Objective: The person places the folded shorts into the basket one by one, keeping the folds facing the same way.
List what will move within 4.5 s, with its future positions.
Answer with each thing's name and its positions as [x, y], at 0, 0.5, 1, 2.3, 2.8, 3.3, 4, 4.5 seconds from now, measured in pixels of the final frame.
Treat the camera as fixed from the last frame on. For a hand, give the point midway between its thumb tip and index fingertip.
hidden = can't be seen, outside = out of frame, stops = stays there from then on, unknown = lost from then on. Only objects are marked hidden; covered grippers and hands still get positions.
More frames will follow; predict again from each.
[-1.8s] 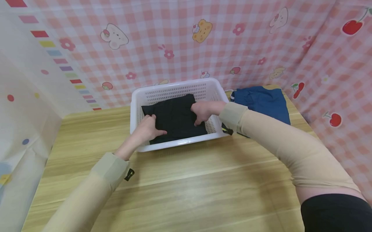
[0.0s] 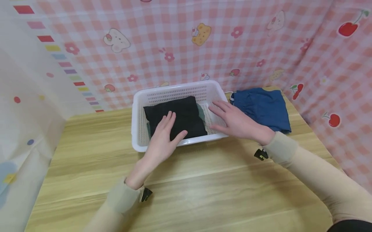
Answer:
blue folded shorts: [261, 110] [261, 110] [261, 110] [261, 110] [260, 116] [263, 126] [265, 133] [265, 142]
left hand: [180, 122] [197, 127] [214, 131] [250, 144] [243, 139] [239, 133] [236, 131] [241, 138]
right hand: [208, 117] [219, 124] [237, 122] [267, 115] [266, 122] [270, 132] [272, 125] [269, 135]

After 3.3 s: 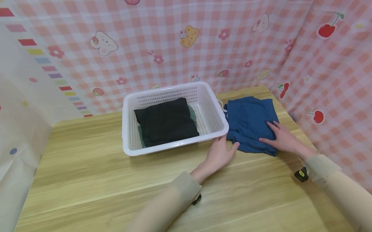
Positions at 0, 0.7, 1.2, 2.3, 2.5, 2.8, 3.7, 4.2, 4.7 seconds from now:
blue folded shorts: [251, 124] [253, 131] [253, 140] [255, 146] [253, 148] [250, 154] [236, 167] [221, 173] [207, 177]
left hand: [230, 133] [227, 131] [232, 138] [227, 136] [226, 138] [223, 142] [211, 153] [197, 156] [182, 160]
right hand: [259, 131] [261, 124] [259, 133] [261, 137] [261, 138] [258, 142] [243, 152] [230, 156] [225, 160]

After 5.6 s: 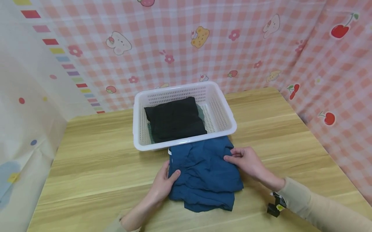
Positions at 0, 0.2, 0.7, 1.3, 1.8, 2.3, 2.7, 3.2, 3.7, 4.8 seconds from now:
blue folded shorts: [204, 173] [203, 172] [201, 172] [193, 156] [185, 141] [178, 120] [181, 106] [183, 96] [181, 101] [179, 115]
left hand: [177, 161] [177, 161] [176, 165] [166, 154] [156, 140] [149, 121] [153, 105] [156, 96] [155, 100] [154, 116]
right hand: [223, 157] [222, 156] [220, 157] [217, 144] [213, 126] [205, 104] [205, 91] [206, 83] [201, 87] [196, 104]

